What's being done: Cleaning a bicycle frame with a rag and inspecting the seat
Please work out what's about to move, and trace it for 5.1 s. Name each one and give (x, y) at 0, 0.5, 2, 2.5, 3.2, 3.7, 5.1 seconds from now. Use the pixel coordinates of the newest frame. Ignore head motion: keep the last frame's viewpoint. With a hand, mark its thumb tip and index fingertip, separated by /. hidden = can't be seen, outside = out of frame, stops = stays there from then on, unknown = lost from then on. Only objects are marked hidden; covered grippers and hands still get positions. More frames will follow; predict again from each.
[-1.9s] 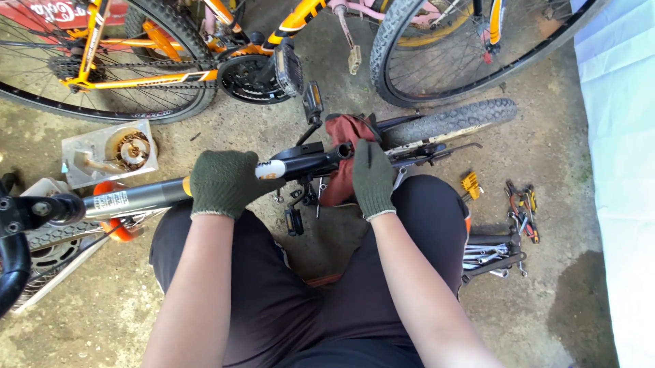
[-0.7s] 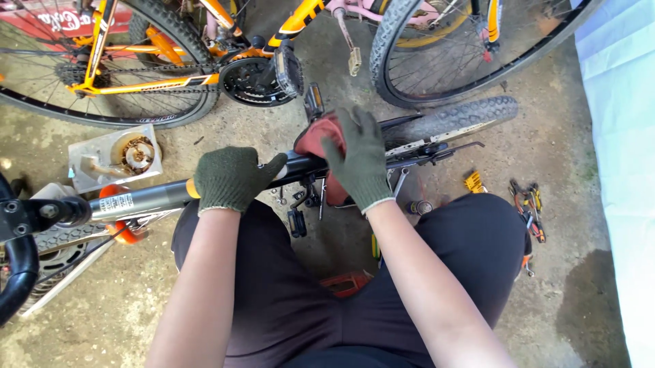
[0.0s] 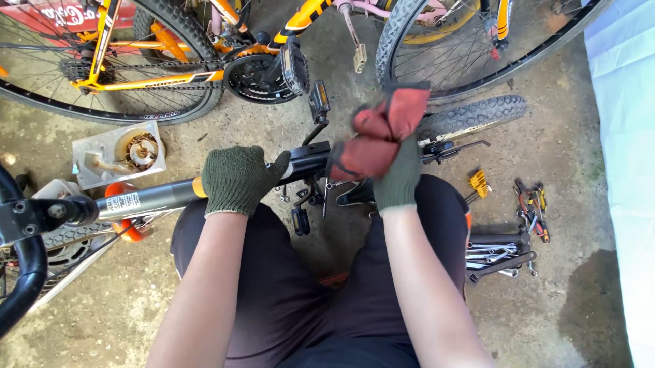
red rag with dark trim: (377, 135) (323, 144) (355, 160) (329, 155) (333, 165) (336, 158) (317, 148)
left hand: (288, 157)/(252, 170) (289, 160)/(253, 174) (287, 156)/(254, 168) (287, 157)/(257, 171) (286, 159)/(257, 167) (286, 161)/(258, 167) (296, 185)/(265, 172)
right hand: (394, 121)/(401, 120) (329, 135)/(339, 132) (369, 156)/(374, 140) (334, 135)/(341, 132) (362, 150)/(369, 135) (369, 131)/(368, 129) (327, 152)/(337, 145)

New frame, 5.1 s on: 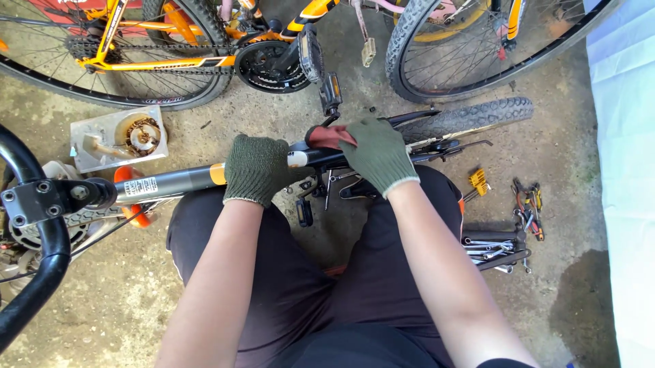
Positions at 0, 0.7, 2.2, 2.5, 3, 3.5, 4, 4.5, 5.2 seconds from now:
red rag with dark trim: (331, 137) (340, 123) (334, 174) (347, 184) (347, 258) (365, 203) (319, 193) (295, 157) (277, 169)
left hand: (309, 173)/(278, 159) (311, 171)/(280, 160) (294, 148)/(297, 124) (323, 206)/(330, 165) (349, 240)/(358, 226) (323, 231)/(324, 210) (264, 179)/(265, 160) (279, 185)/(268, 142) (213, 169)/(211, 151)
right hand: (341, 141)/(351, 134) (348, 130)/(361, 119) (348, 183)/(358, 154) (353, 203)/(371, 175) (362, 248)/(349, 191) (402, 226)/(394, 206) (355, 148)/(361, 133) (300, 170)/(303, 142) (283, 146)/(288, 146)

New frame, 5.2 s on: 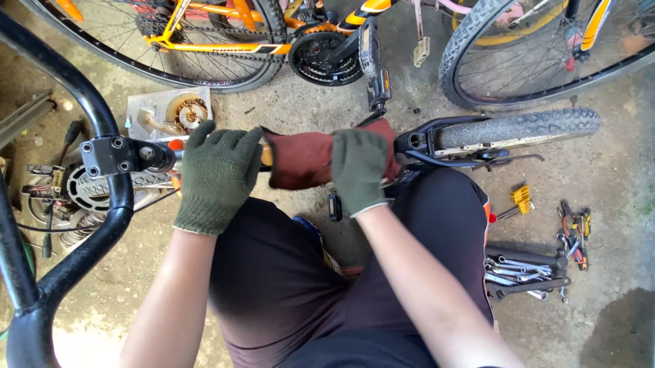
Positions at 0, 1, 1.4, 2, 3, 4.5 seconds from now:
red rag with dark trim: (319, 158) (295, 165) (282, 159) (242, 160) (324, 165) (270, 161)
left hand: (263, 149)/(264, 132) (259, 143)/(253, 137) (327, 157)/(313, 137) (277, 142)/(252, 147) (387, 141)/(363, 155) (265, 134)/(248, 147)
right hand: (329, 137)/(333, 138) (327, 165)/(339, 133) (347, 162)/(360, 149) (283, 168)/(288, 140) (395, 130)/(403, 121) (399, 124)/(405, 104)

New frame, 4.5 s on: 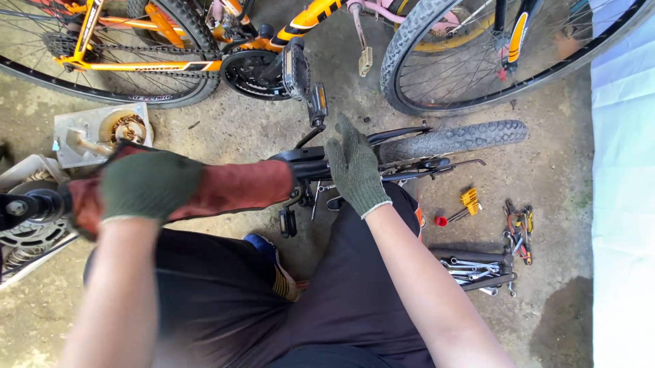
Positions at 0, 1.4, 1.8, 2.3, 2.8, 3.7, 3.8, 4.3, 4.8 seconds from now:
red rag with dark trim: (200, 190) (262, 180) (187, 194) (254, 190) (201, 189) (235, 188) (199, 191) (255, 183) (258, 177)
left hand: (189, 163)/(175, 177) (297, 140)/(279, 162) (160, 161)/(142, 187) (293, 149)/(269, 168) (188, 163)/(169, 183) (226, 169)/(208, 182) (183, 170)/(163, 188) (315, 156)/(294, 167) (283, 174)/(273, 174)
right hand: (330, 143)/(336, 121) (338, 140)/(336, 121) (338, 147)/(337, 125) (340, 144)/(336, 124) (351, 142)/(346, 121) (342, 138)/(347, 132) (343, 139)/(349, 131) (367, 128)/(345, 119) (346, 185)/(360, 162)

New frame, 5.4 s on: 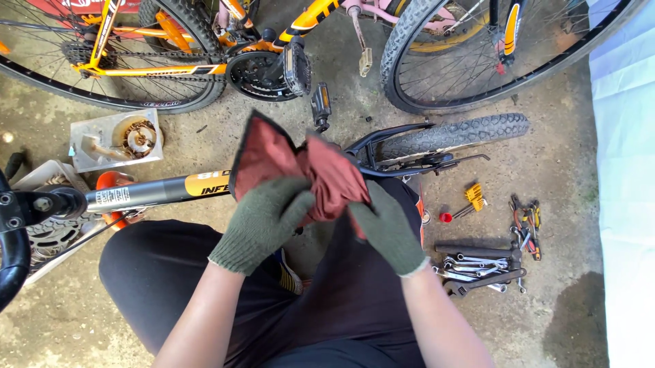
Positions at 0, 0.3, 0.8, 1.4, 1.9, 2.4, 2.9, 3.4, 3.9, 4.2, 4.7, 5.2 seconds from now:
red rag with dark trim: (302, 172) (325, 183) (343, 172) (322, 173) (342, 146) (426, 148) (363, 175) (358, 178) (358, 171) (356, 170) (355, 173) (354, 178)
left hand: (311, 199)/(307, 186) (310, 165)/(305, 137) (328, 158)/(319, 155) (295, 159)/(288, 151) (306, 180)/(278, 153) (301, 182)/(276, 164) (298, 181)/(274, 168) (293, 172)/(277, 166) (283, 169)/(278, 168) (284, 165)/(279, 167) (298, 165)/(293, 168) (298, 163)/(292, 170)
right hand: (346, 208)/(353, 187) (380, 220)/(380, 201) (392, 186)/(434, 167) (329, 149)/(340, 148) (384, 137)/(368, 138) (468, 134)/(472, 116) (341, 180)/(354, 158) (364, 164)/(372, 147) (352, 181)/(353, 154) (351, 181)/(352, 156) (338, 176)/(346, 150) (348, 171)/(354, 147)

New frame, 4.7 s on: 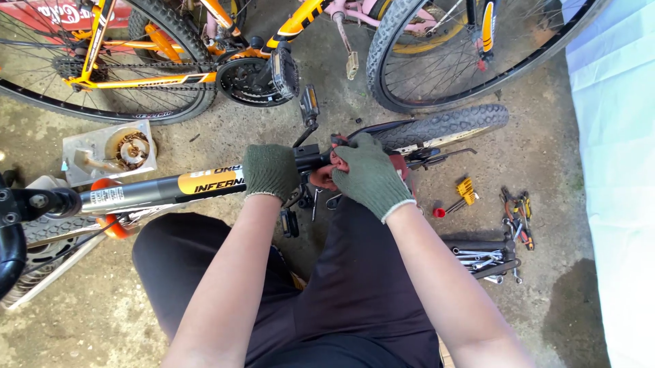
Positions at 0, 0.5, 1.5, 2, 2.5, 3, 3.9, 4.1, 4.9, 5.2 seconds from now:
red rag with dark trim: (346, 167) (345, 171) (338, 174) (342, 176) (347, 171) (348, 172) (361, 168) (370, 171) (368, 174) (366, 178)
right hand: (330, 170)/(336, 145) (338, 164)/(343, 140) (335, 150)/(340, 149) (344, 165)/(341, 151) (334, 161)/(338, 142) (330, 157)/(343, 133) (332, 147)/(334, 132) (313, 152)/(323, 148) (340, 156)/(347, 141) (336, 170)/(343, 142)

